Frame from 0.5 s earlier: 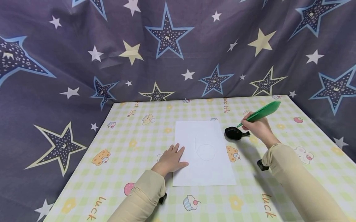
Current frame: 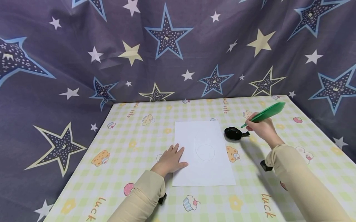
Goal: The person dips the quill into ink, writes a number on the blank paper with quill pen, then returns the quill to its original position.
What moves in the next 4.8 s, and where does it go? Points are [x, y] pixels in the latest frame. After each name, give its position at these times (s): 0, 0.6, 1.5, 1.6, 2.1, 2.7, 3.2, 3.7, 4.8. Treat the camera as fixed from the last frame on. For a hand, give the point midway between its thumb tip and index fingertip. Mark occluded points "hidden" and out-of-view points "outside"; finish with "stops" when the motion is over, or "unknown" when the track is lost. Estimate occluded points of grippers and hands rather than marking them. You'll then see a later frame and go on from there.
green feather quill pen: [265, 114] [268, 115] [269, 122] [269, 124] [264, 133] [256, 143] [257, 153] [256, 157] [255, 160]
right hand: [241, 121] [245, 122] [245, 124] [244, 125] [243, 130] [242, 136] [243, 141] [243, 144] [242, 145]

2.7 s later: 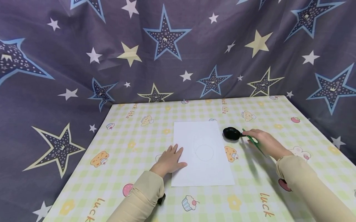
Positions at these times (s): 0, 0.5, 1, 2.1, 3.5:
green feather quill pen: [254, 142] [255, 153] [255, 157] [254, 160] [252, 159]
right hand: [240, 136] [242, 141] [242, 144] [240, 145] [246, 136]

